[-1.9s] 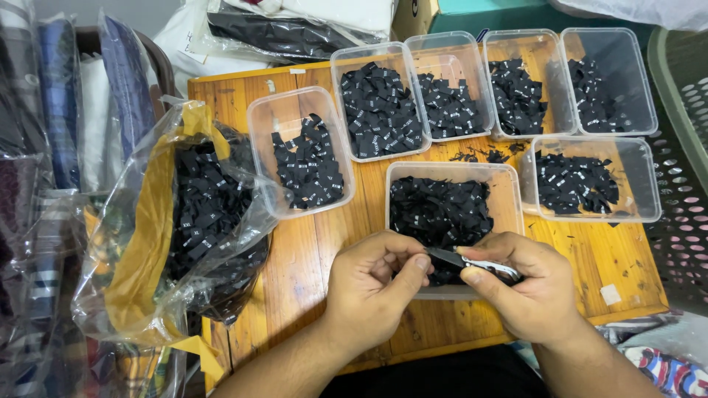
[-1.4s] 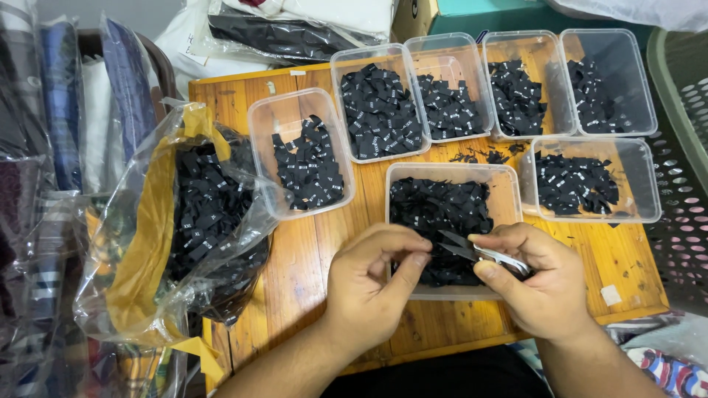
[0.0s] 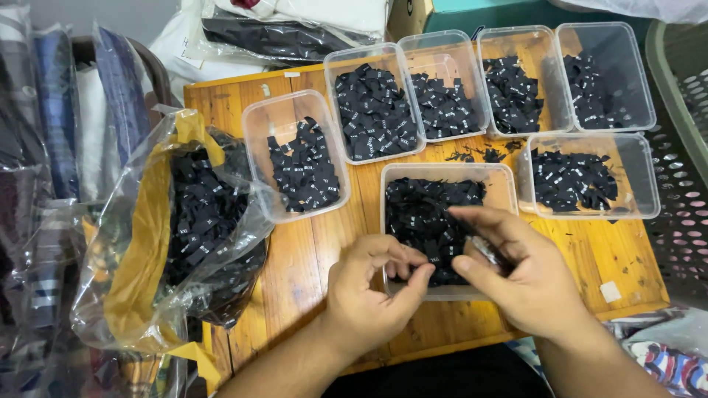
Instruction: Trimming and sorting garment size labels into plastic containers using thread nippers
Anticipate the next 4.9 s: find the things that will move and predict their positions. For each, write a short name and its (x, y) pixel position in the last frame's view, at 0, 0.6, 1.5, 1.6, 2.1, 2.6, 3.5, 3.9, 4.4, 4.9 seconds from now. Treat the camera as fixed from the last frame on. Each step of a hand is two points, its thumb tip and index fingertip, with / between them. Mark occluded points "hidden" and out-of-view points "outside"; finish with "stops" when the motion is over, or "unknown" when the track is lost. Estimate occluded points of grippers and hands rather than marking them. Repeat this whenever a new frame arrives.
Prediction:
metal thread nippers with black handle: (482, 249) (658, 106) (563, 196) (563, 203) (579, 221) (580, 231) (588, 234) stops
left hand: (430, 267)/(404, 254) (425, 268)/(402, 298) (421, 239)/(426, 235) (422, 236)/(425, 229) (438, 208)/(450, 203) (431, 206)/(437, 204) (420, 220)/(431, 216) (459, 230)/(482, 199) (443, 232)/(473, 218) (425, 234)/(444, 233)
right hand: (458, 263)/(458, 215) (623, 113)/(625, 119) (537, 190)/(538, 177) (540, 190)/(540, 184) (544, 200)/(551, 190) (549, 209)/(553, 199) (559, 211)/(557, 203) stops

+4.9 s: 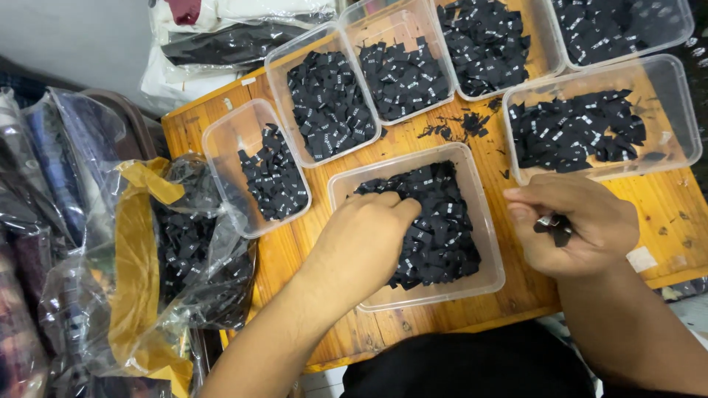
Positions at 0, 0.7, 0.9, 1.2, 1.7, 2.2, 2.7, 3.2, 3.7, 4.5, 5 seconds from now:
metal thread nippers with black handle: (552, 224) (550, 223) (551, 223) (541, 221) (484, 229) (471, 252) (468, 253) (466, 258) (463, 260) (466, 257) (463, 262)
small black size label: hidden hidden hidden (439, 236) (415, 251) (410, 257) (411, 257) (412, 257) (409, 258) stops
left hand: (382, 235)/(403, 231) (394, 234)/(403, 242) (414, 231)/(409, 235) (446, 253)/(435, 236) (415, 247)/(417, 255) (414, 258)/(411, 263) (416, 262)/(410, 267) (415, 262)/(412, 262) (413, 264)/(411, 264) (412, 266)/(409, 269) (413, 268)/(409, 274)
right hand: (516, 196)/(515, 188) (513, 196)/(516, 186) (513, 195)/(516, 187) (506, 230)/(505, 184) (478, 238)/(468, 218) (460, 257)/(451, 241) (457, 264)/(448, 242) (456, 266)/(449, 247) (453, 272)/(447, 248) (457, 267)/(450, 247) (453, 273)/(447, 252)

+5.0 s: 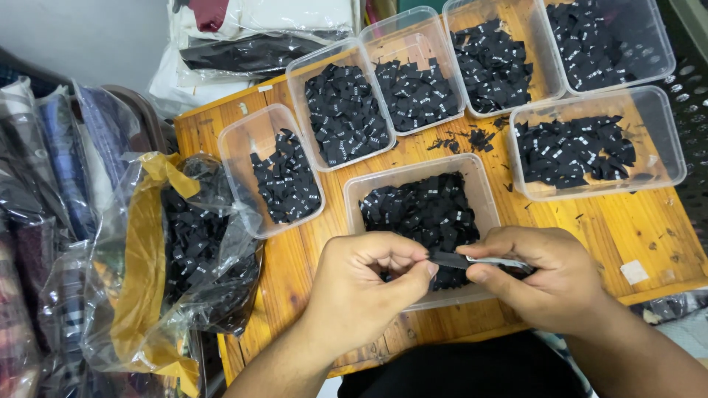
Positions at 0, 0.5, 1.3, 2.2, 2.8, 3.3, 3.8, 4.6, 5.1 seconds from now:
metal thread nippers with black handle: (479, 262) (485, 257) (504, 255) (506, 248) (478, 256) (470, 261) (469, 265) stops
small black size label: (430, 259) (433, 256) (427, 253) (416, 254) (411, 250) (417, 247) (417, 253) (416, 258) (416, 261)
left hand: (434, 264)/(431, 270) (436, 262)/(436, 265) (419, 250)/(426, 240) (416, 263)/(402, 245) (414, 258)/(406, 257) (415, 257)/(416, 242) (416, 261)/(416, 256) (415, 264)/(416, 262) (415, 268)/(413, 262)
right hand: (470, 272)/(463, 252) (477, 263)/(471, 247) (495, 264)/(487, 244) (495, 262)/(486, 233) (468, 269)/(459, 242) (465, 274)/(454, 245) (465, 276)/(455, 256) (460, 282)/(453, 256) (458, 282)/(451, 257)

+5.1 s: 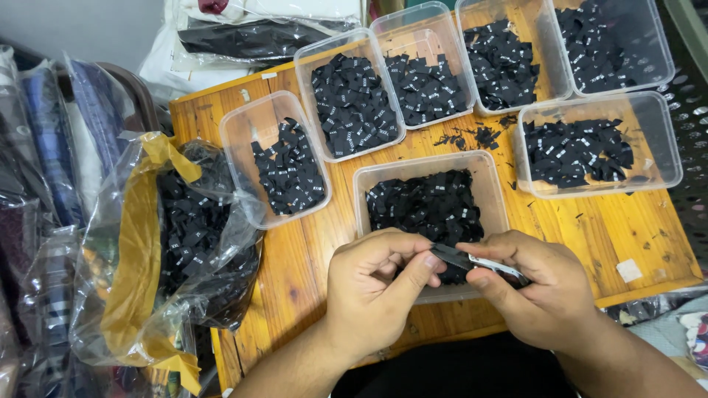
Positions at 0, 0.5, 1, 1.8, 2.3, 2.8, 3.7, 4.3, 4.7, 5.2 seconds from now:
metal thread nippers with black handle: (479, 262) (479, 264) (480, 264) (494, 237) (498, 236) (476, 233) (649, 86) (509, 201) (415, 237) (416, 206)
left hand: (434, 258)/(432, 253) (437, 259)/(439, 262) (436, 254)/(437, 263) (429, 249)/(439, 230) (419, 252)/(445, 234) (439, 258)/(452, 238) (414, 207)/(417, 203) (369, 203)/(392, 196) (329, 192)/(355, 184) (346, 199)/(365, 193)
right hand: (472, 275)/(463, 250) (472, 279)/(466, 254) (473, 277)/(467, 254) (501, 244)/(481, 230) (470, 242)/(471, 226) (455, 243)/(457, 239) (635, 84)/(628, 79) (491, 222)/(492, 197) (432, 239)/(406, 219) (415, 215)/(406, 213)

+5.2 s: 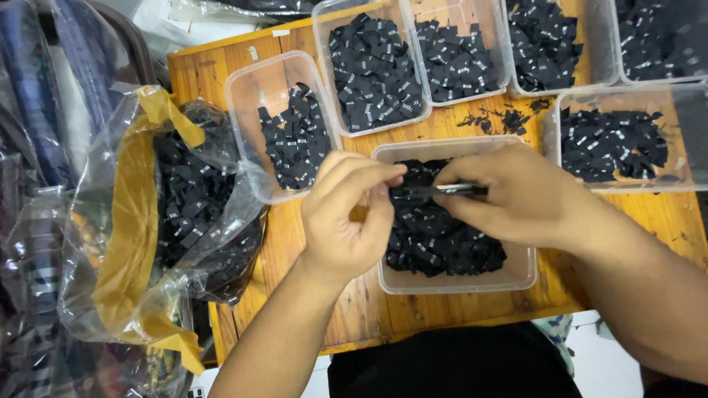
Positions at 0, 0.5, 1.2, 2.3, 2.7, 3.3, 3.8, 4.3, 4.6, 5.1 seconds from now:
metal thread nippers with black handle: (445, 190) (484, 186) (484, 194) (496, 99) (425, 199) (434, 198) (519, 71) (440, 225) (424, 237) (445, 235)
left hand: (377, 178)/(400, 173) (440, 216)/(423, 162) (406, 192)/(386, 160) (386, 177)/(374, 158) (349, 166)/(342, 158) (357, 169)/(353, 158) (364, 172)/(365, 166) (360, 170)/(361, 164) (357, 169)/(360, 162) (375, 175)/(374, 166)
right hand: (443, 200)/(431, 196) (461, 194)/(454, 191) (464, 203)/(447, 188) (478, 107)/(473, 102) (451, 200)/(432, 184) (460, 204)/(428, 182) (501, 85)/(479, 71) (445, 237)/(419, 228) (441, 245)/(402, 236) (444, 238)/(428, 218)

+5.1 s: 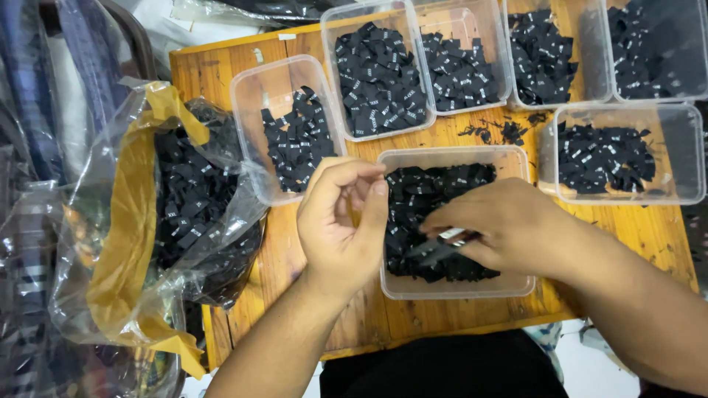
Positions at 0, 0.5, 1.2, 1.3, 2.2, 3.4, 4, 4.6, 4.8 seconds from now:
metal thread nippers with black handle: (446, 240) (427, 245) (473, 260) (477, 253) (508, 186) (443, 210) (509, 208) (516, 222) (515, 227)
small black size label: hidden hidden (437, 212) (437, 209) (431, 203) (385, 179) hidden hidden hidden
left hand: (382, 179)/(381, 170) (380, 178)/(383, 169) (432, 230)/(441, 199) (431, 229)/(440, 196) (420, 212)/(431, 194) (370, 190)/(377, 163) (454, 234)/(446, 206) (432, 221)/(435, 221) (437, 230)/(437, 227)
right hand: (445, 243)/(429, 223) (441, 246)/(428, 230) (474, 230)/(449, 211) (468, 222)/(452, 207) (483, 189)/(480, 177) (450, 212)/(432, 191) (464, 214)/(447, 221) (457, 235)/(448, 207) (458, 228)/(457, 223)

